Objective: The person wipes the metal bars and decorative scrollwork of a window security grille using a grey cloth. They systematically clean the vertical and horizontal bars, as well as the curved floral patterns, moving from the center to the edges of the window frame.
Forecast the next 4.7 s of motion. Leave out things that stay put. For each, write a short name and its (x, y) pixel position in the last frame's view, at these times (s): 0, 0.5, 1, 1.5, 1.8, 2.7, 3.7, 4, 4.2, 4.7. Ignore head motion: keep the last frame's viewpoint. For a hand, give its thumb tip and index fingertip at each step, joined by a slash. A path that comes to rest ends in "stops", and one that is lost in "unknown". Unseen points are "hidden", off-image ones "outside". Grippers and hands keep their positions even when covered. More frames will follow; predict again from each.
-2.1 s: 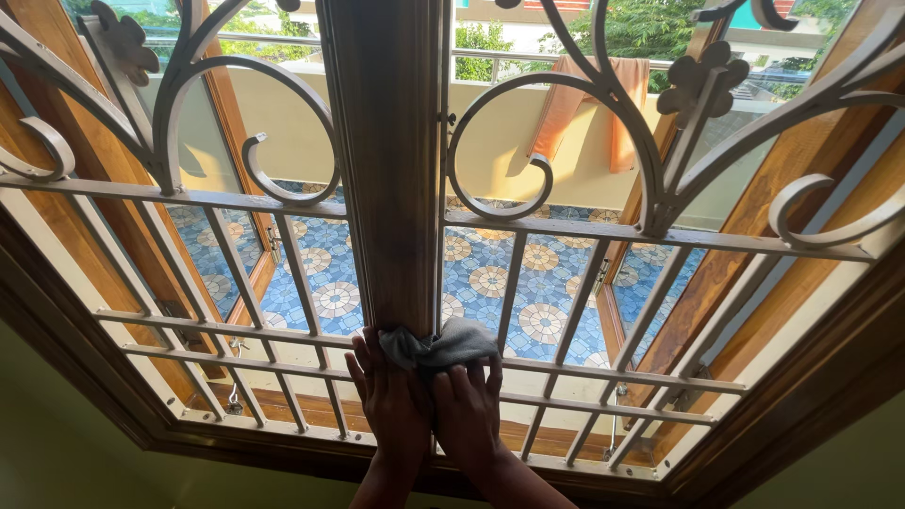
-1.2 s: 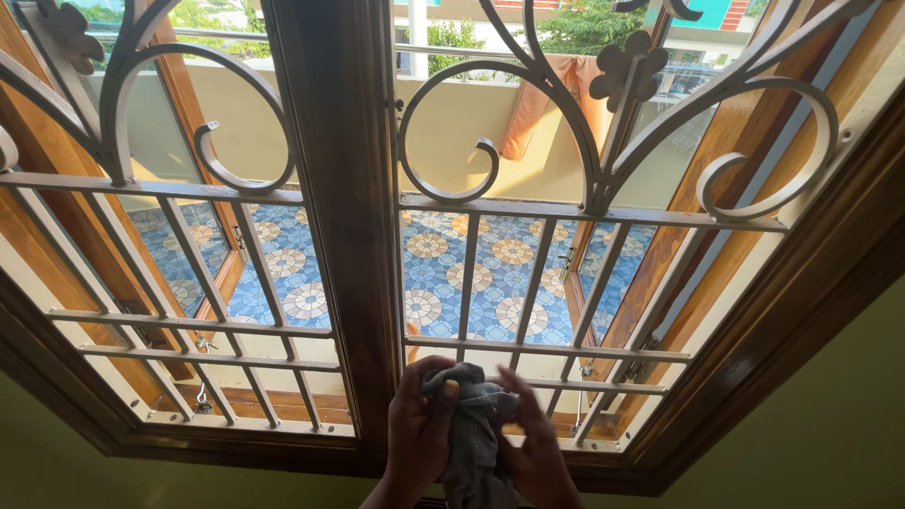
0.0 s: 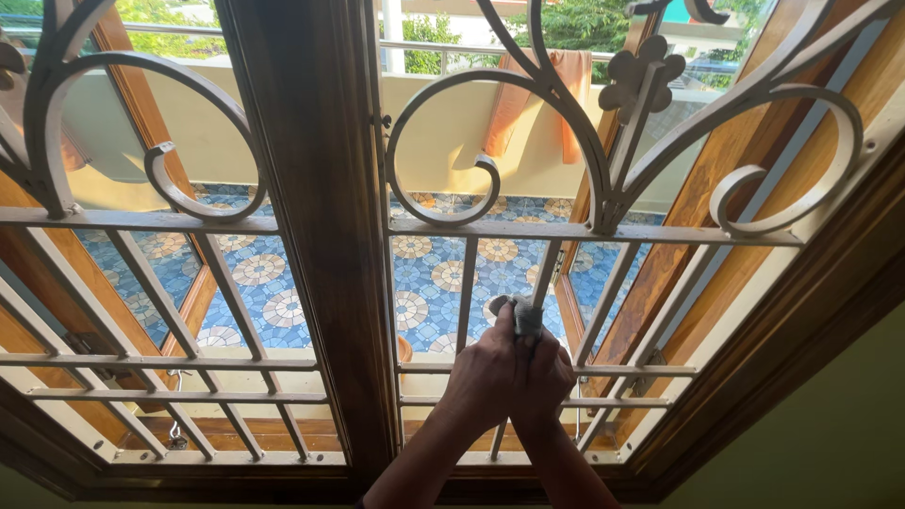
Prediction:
grey cloth: (520, 317) (517, 328) (521, 359) (608, 324) (585, 321) (588, 329) (708, 343) (685, 327) (669, 333) (669, 337)
left hand: (535, 341)/(505, 308) (529, 355)/(506, 316) (509, 386)/(506, 355) (613, 372)/(587, 322) (623, 323)/(608, 314) (598, 347)/(575, 323) (694, 366)/(670, 304) (685, 334)/(661, 285) (674, 340)/(658, 312) (672, 343)/(649, 320)
right hand: (516, 336)/(531, 335) (514, 354)/(530, 341) (530, 389)/(536, 369) (635, 367)/(685, 333) (571, 344)/(598, 321) (566, 365)/(604, 330) (717, 368)/(733, 342) (639, 342)/(660, 331) (637, 348)/(655, 340) (649, 349)/(663, 346)

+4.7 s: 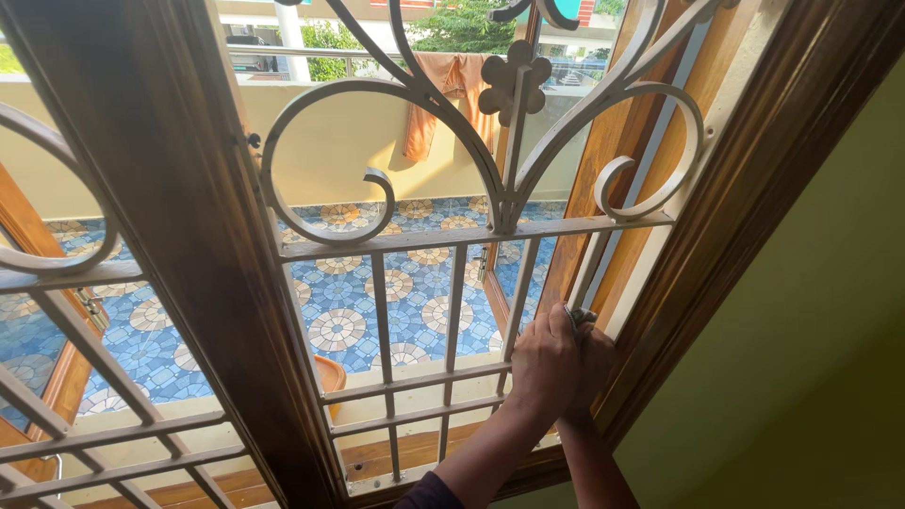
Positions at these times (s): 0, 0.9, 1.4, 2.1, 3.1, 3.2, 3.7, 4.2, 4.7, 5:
grey cloth: (580, 321) (583, 353) (570, 347) (576, 353) (566, 370) (558, 376) (465, 360) (461, 335) (459, 339) (456, 352)
left hand: (583, 327)/(560, 308) (565, 371)/(556, 326) (569, 374)/(567, 329) (565, 378)/(567, 332) (544, 402)/(547, 377) (543, 412)/(539, 388) (438, 353)/(418, 335) (460, 333)/(446, 309) (460, 335)/(444, 333) (449, 357)/(433, 346)
right hand: (564, 336)/(576, 331) (571, 362)/(586, 344) (558, 351)/(572, 342) (559, 348)/(581, 342) (541, 381)/(578, 357) (533, 384)/(566, 360) (495, 355)/(506, 340) (436, 354)/(455, 363) (439, 353)/(455, 371) (438, 365)/(454, 377)

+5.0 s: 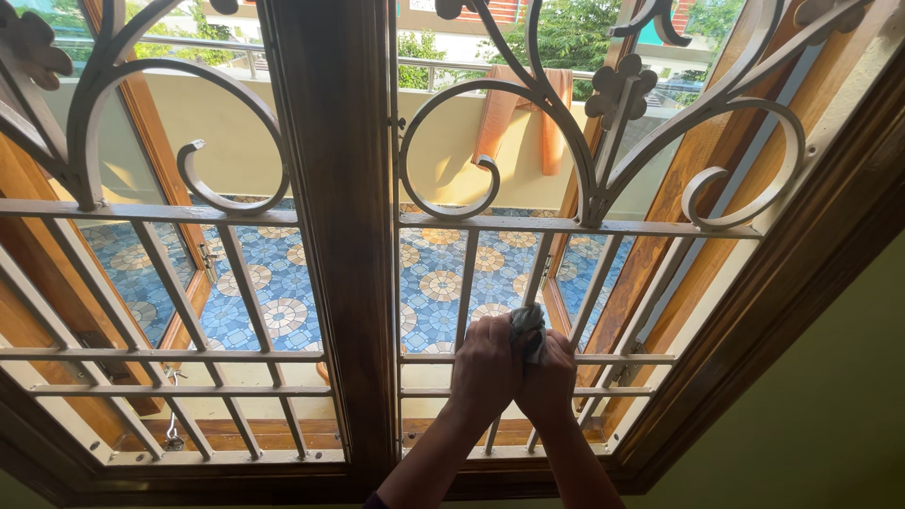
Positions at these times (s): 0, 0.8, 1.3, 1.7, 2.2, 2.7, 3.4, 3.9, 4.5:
grey cloth: (526, 332) (473, 318) (495, 293) (494, 303) (492, 306) (490, 308) (484, 307) (465, 320) (411, 365)
left hand: (520, 334)/(507, 322) (459, 314)/(451, 290) (482, 276)/(473, 260) (476, 275)/(486, 271) (473, 276)/(484, 272) (477, 286)/(483, 276) (473, 306)/(467, 276) (463, 338)/(455, 306) (383, 364)/(357, 334)
right hand: (508, 342)/(521, 356) (478, 353)/(501, 329) (444, 348)/(470, 335) (449, 343)/(467, 343) (449, 352)/(466, 343) (447, 359)/(466, 355) (455, 365)/(471, 353) (465, 359)/(476, 350) (438, 409)/(457, 367)

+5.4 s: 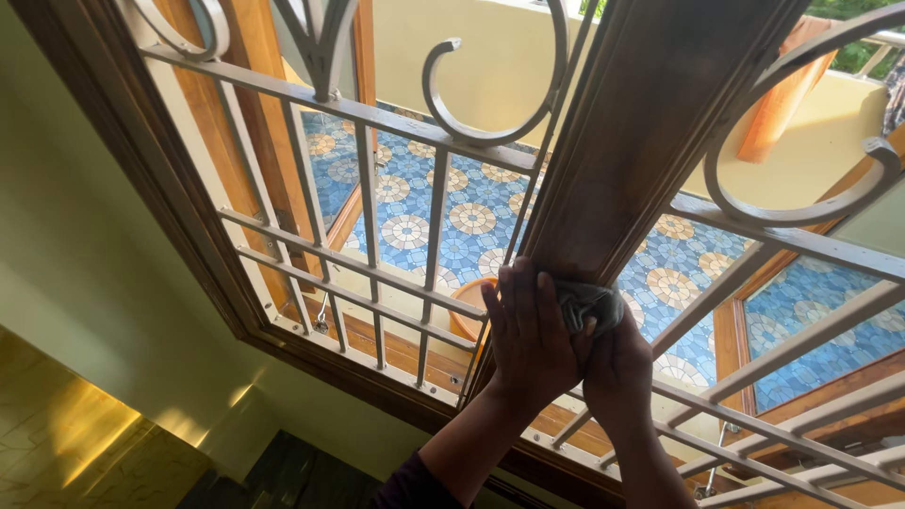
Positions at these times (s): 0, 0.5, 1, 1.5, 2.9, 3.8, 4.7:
grey cloth: (583, 308) (567, 348) (559, 375) (606, 433) outside outside outside
left hand: (588, 324)/(539, 278) (569, 367)/(532, 323) (537, 396)/(531, 367) (574, 455)/(550, 447) outside outside outside
right hand: (594, 320)/(591, 299) (574, 345)/(588, 322) (572, 369)/(582, 348) (653, 456)/(673, 442) outside outside outside

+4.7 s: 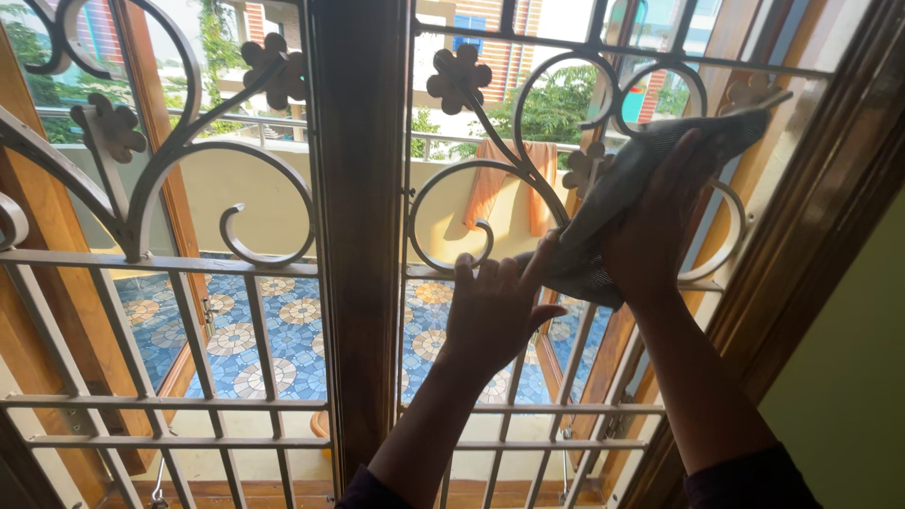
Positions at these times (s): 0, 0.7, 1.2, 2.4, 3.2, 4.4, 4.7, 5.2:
grey cloth: (636, 198) (614, 205) (615, 210) (576, 273) (574, 264) (575, 262) (571, 274) (492, 401)
left hand: (563, 317)/(550, 237) (564, 291)/(529, 265) (570, 295)/(525, 280) (536, 283)/(544, 249) (535, 279)/(539, 257) (539, 289)/(545, 263) (527, 301)/(534, 276) (442, 426)/(435, 397)
right hand: (607, 186)/(700, 134) (699, 97)/(694, 91) (677, 114)/(704, 123) (565, 279)/(592, 245) (574, 280)/(575, 263) (580, 286)/(586, 259) (579, 290)/(586, 270) (563, 386)/(567, 365)

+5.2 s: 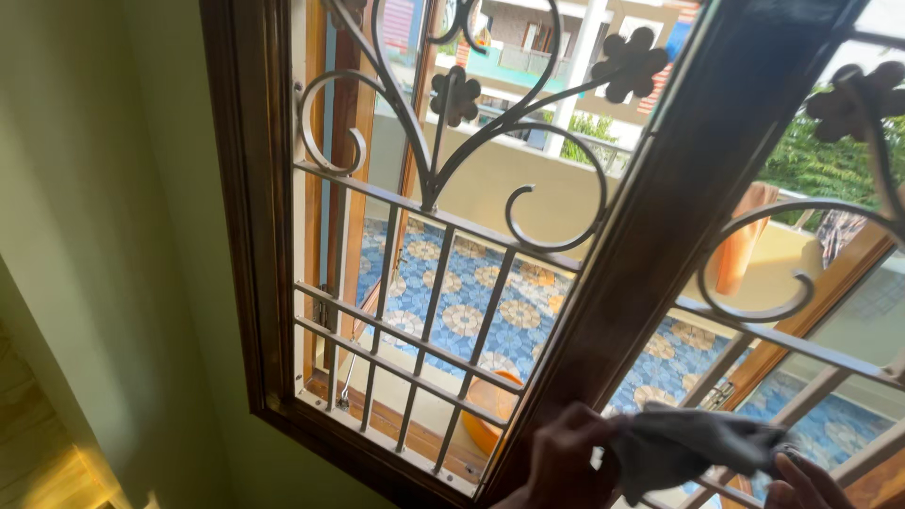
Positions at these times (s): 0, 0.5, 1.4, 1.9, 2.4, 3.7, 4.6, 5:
grey cloth: (686, 445) (560, 327) (528, 368) (517, 360) (636, 380) (551, 375) (489, 302) (457, 264)
left hand: (634, 450)/(633, 418) (562, 368)/(540, 298) (530, 405)/(529, 358) (513, 404)/(519, 351) (522, 392)/(526, 343) (517, 399)/(513, 392) (491, 363)/(505, 331) (490, 368)/(510, 339)
right hand: (776, 464)/(791, 442) (588, 344)/(648, 317) (554, 400)/(586, 375) (512, 401)/(539, 381) (628, 380)/(653, 378) (501, 374)/(504, 397) (452, 315)/(465, 353) (396, 299)/(427, 313)

